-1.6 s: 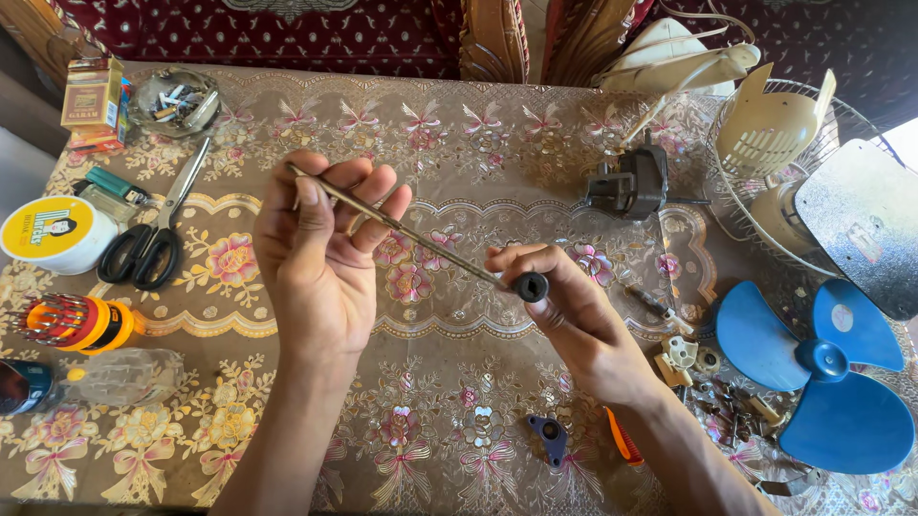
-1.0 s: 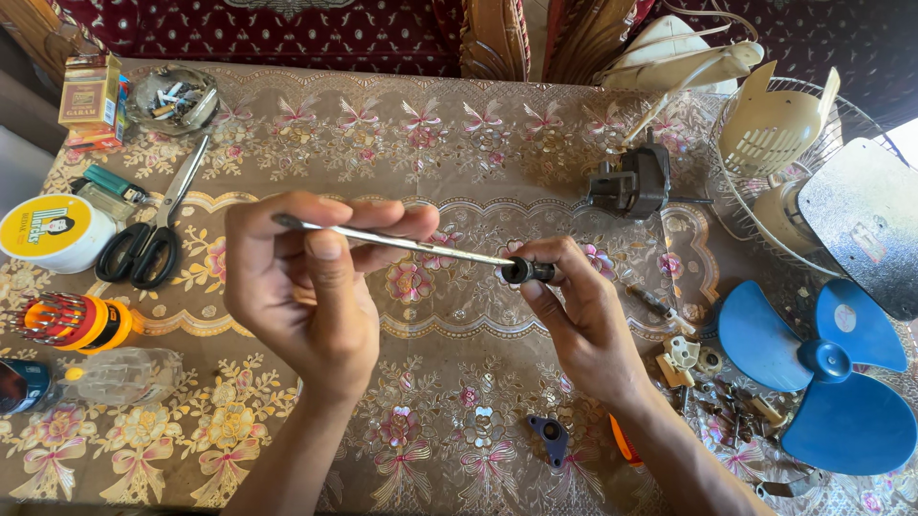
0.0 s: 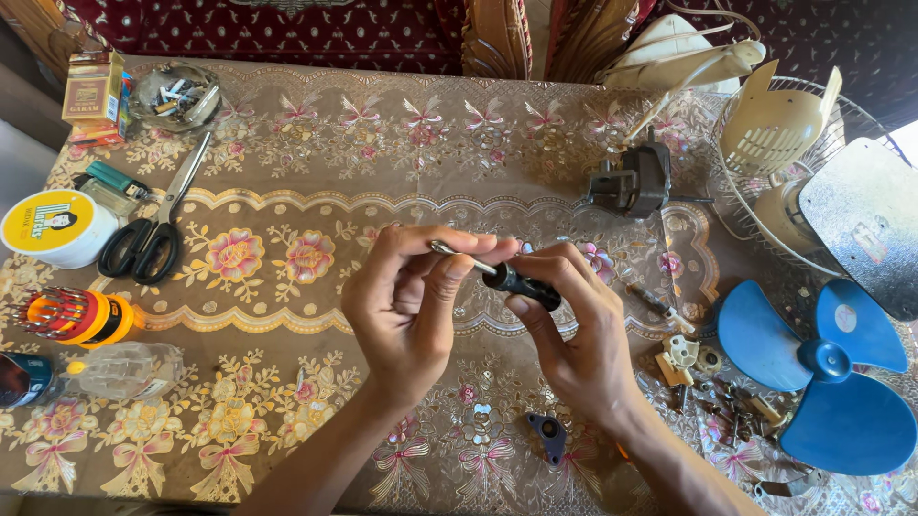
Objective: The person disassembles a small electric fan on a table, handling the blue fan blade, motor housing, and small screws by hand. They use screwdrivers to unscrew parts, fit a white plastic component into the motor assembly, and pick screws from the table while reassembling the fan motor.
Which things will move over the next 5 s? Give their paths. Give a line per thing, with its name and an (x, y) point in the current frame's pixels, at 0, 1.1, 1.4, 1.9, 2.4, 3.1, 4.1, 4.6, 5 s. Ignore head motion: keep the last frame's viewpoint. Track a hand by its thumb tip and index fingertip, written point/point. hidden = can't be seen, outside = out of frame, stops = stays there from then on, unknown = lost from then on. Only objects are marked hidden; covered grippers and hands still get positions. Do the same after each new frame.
black screwdriver handle: (522, 285) hidden hidden hidden hidden (363, 313) stops
metal screwdriver shaft: (463, 259) (484, 248) hidden hidden hidden hidden hidden hidden hidden
white plastic pin with metal shaft: (658, 308) (658, 308) (658, 308) (658, 308) (658, 308) (658, 308) (529, 287) (546, 293) (535, 295)
small metal spring: hidden hidden hidden hidden hidden hidden hidden (568, 308) (607, 295)
left hand: (460, 253)/(460, 242) (467, 258)/(474, 244) (424, 264)/(432, 247) (440, 286)/(437, 253) (443, 279)/(444, 252) (556, 310)/(580, 276) (533, 295)/(544, 290) (535, 299)/(545, 294) (521, 318)/(508, 305)
right hand: (508, 301)/(512, 269) (461, 346)/(469, 314) (474, 339)/(481, 312) (481, 347)/(493, 307) (478, 359)/(494, 321) (486, 386)/(505, 368) (585, 299)/(591, 267) (574, 314)/(589, 300) (615, 304)/(621, 292)

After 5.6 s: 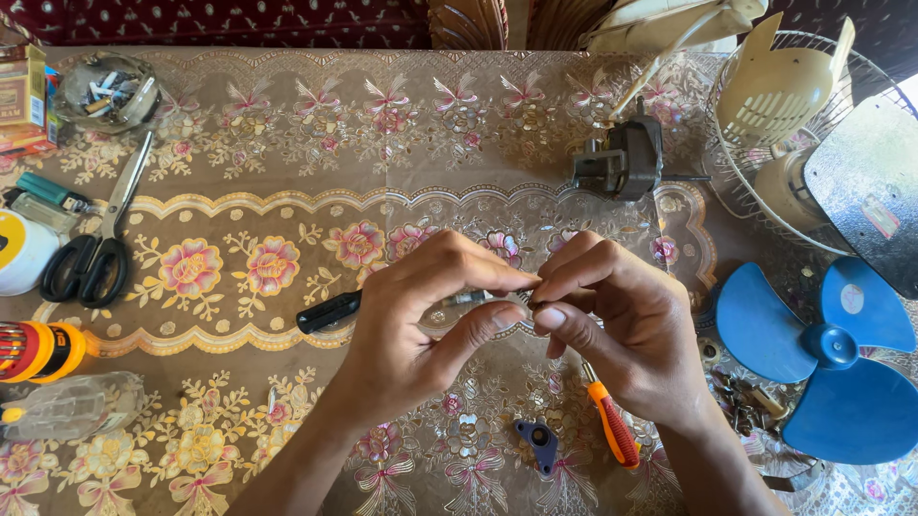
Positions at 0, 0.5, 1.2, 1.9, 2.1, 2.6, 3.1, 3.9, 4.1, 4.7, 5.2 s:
small metal spring: (528, 298) (521, 298) (531, 318) (519, 331) (513, 325) (524, 304) (531, 308) hidden hidden hidden (530, 322)
left hand: (521, 314)/(522, 274) (506, 307)/(500, 297) (518, 321)/(514, 312) (518, 320)/(509, 316) (505, 315)/(503, 310) (510, 306)/(509, 296) (520, 309)/(516, 299) (512, 363)/(526, 352) (528, 361)/(531, 346) (502, 305)/(499, 297) (516, 324)/(503, 322)
right hand: (544, 313)/(545, 301) (540, 307)/(566, 281) (541, 310)/(553, 309) (530, 340)/(539, 327) (528, 328)/(520, 327) (540, 297)/(573, 285) (541, 305)/(553, 292) (550, 357)/(561, 346) (547, 352)/(552, 355) (546, 310)/(569, 295) (534, 326)/(553, 318)

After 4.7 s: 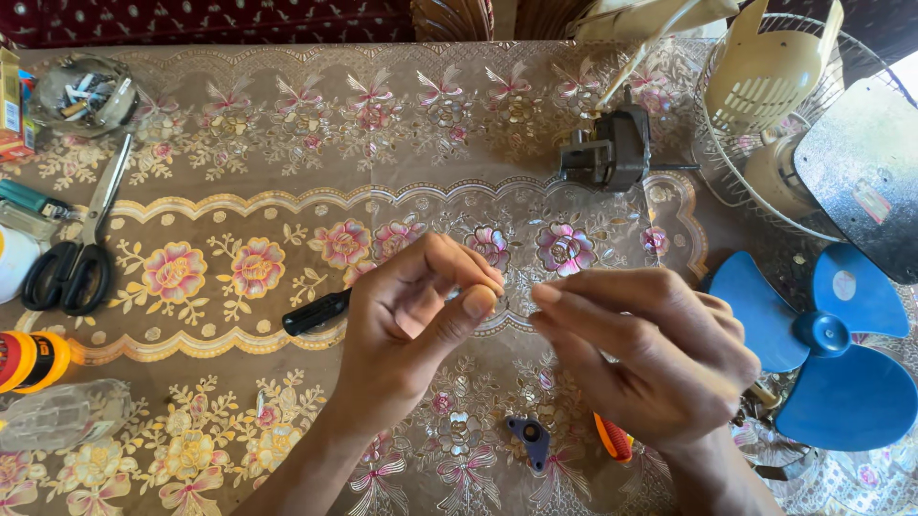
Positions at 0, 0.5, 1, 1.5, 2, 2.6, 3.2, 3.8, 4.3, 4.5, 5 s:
white plastic pin with metal shaft: (474, 289) (474, 289) (474, 289) (474, 289) (474, 289) (474, 289) (474, 289) (474, 289) (474, 289) (474, 289) (494, 253)
left hand: (486, 303)/(484, 294) (500, 321)/(488, 320) (495, 317)/(478, 326) (509, 319)/(498, 313) (510, 356)/(508, 361) (500, 318)/(510, 309) (452, 250)/(438, 235) (409, 223)/(394, 239) unknown
right hand: (531, 307)/(553, 292) (519, 323)/(537, 315) (523, 328)/(522, 323) (529, 325)/(536, 308) (518, 371)/(512, 365) (505, 329)/(519, 294) (519, 253)/(523, 248) outside/(428, 506) (468, 467)/(426, 443) (536, 309)/(529, 296) (551, 265)/(556, 247)

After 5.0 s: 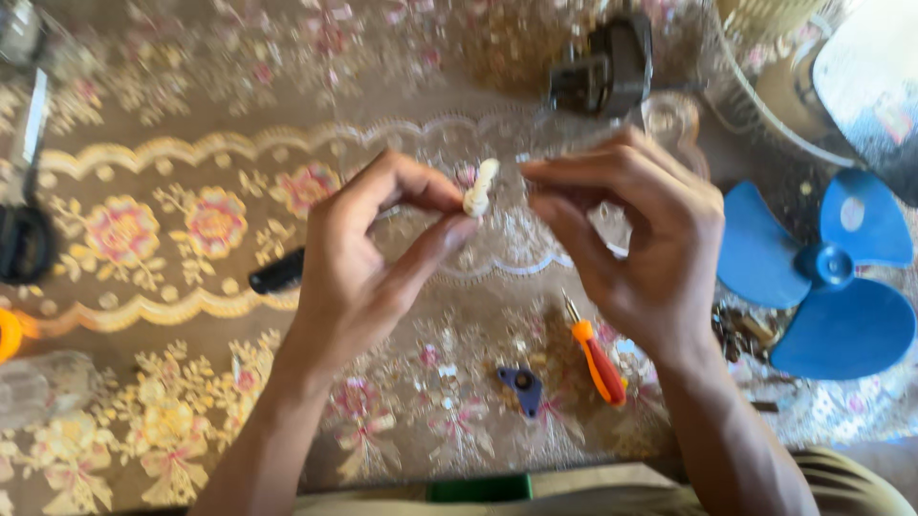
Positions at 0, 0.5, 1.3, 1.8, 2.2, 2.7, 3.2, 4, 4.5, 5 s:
white plastic pin with metal shaft: (479, 192) (473, 214) (502, 228) (510, 233) (504, 233) (499, 233) (514, 232) (503, 238) (509, 249) (508, 244)
small metal spring: hidden (528, 245) (513, 249) (516, 254) (513, 252) (503, 254) (511, 255) hidden hidden (521, 255)
left hand: (470, 231)/(458, 199) (479, 256)/(477, 223) (493, 268)/(500, 228) (499, 274)/(506, 221) (499, 269)/(498, 218) (489, 259)/(490, 215) (493, 255)/(506, 207) (497, 252)/(487, 214) (501, 255)/(494, 228) (509, 259)/(491, 238)
right hand: (544, 203)/(549, 181) (542, 250)/(563, 235) (535, 243)/(547, 232) (538, 248)/(551, 235) (531, 259)/(541, 237) (508, 257)/(534, 237) (520, 246)/(549, 229) (519, 261)/(530, 240) (524, 275)/(530, 251) (534, 235)/(546, 232)

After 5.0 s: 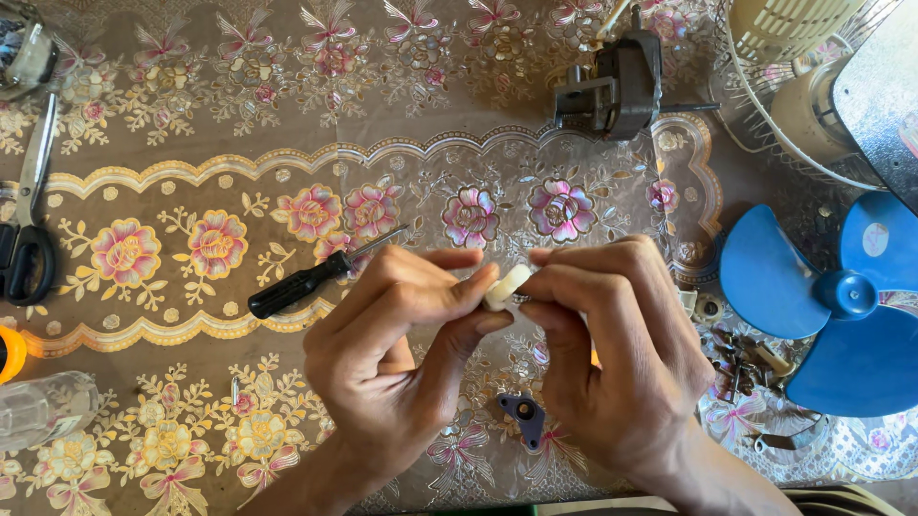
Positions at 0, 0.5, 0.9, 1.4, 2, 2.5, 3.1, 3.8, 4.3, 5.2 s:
white plastic pin with metal shaft: (505, 288) (509, 294) (491, 272) (487, 263) (476, 280) hidden hidden hidden hidden (476, 284)
small metal spring: (518, 300) (514, 293) (510, 288) (507, 282) (523, 253) (501, 265) (488, 282) (492, 298) (496, 311) hidden
left hand: (506, 302)/(486, 284) (507, 318)/(496, 290) (489, 309)/(476, 272) (487, 297)/(477, 264) (471, 294)/(453, 279) (492, 285)/(488, 251) (478, 285)/(482, 270) (480, 309)/(489, 297) (485, 318)/(482, 314) (479, 311)/(476, 301)
right hand: (533, 277)/(544, 277) (540, 281)/(540, 283) (520, 299)/(519, 277) (513, 299)/(524, 270) (523, 273)/(548, 252) (508, 275)/(532, 258) (503, 280)/(510, 272) (477, 315)/(506, 277) (490, 306)/(516, 303) (510, 294)/(504, 286)

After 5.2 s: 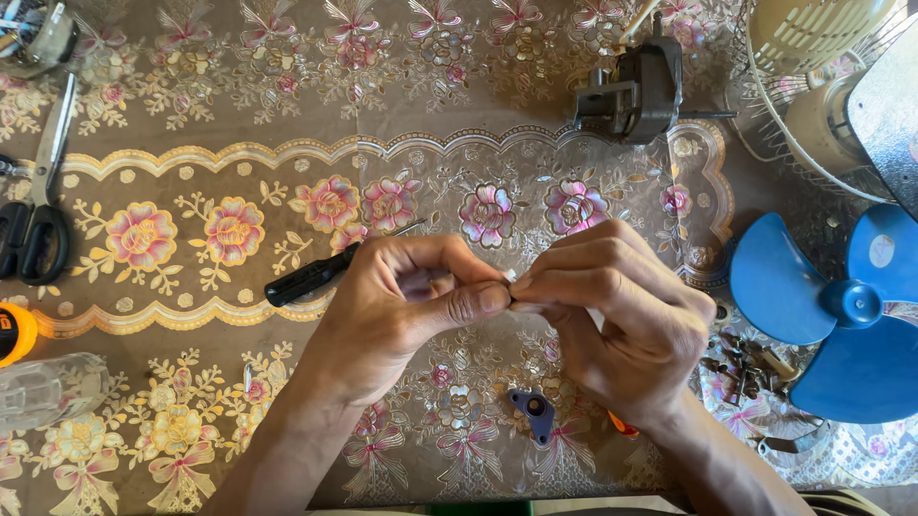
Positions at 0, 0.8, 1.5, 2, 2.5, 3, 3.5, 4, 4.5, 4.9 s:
white plastic pin with metal shaft: (508, 275) (508, 275) (508, 275) (508, 275) (498, 241) (516, 250) (525, 254) (535, 257) (540, 244) (530, 248)
small metal spring: hidden hidden hidden hidden (541, 245) (528, 280) (532, 283) (533, 286) (532, 280) (532, 275)
left hand: (500, 305)/(497, 296) (504, 309)/(440, 260) (502, 299)/(449, 238) (489, 281)/(447, 265) (483, 267)/(470, 253) (507, 289)/(502, 247) (514, 294)/(510, 252) (514, 286)/(507, 248) (507, 269)/(503, 256) (520, 293)/(498, 276)
right hand: (533, 289)/(531, 280) (503, 324)/(521, 298) (506, 300)/(521, 289) (588, 218)/(588, 222) (556, 260)/(549, 239) (547, 286)/(556, 283) (548, 291)/(561, 281) (547, 287)/(557, 267) (541, 266)/(550, 252) (549, 279)/(558, 260)

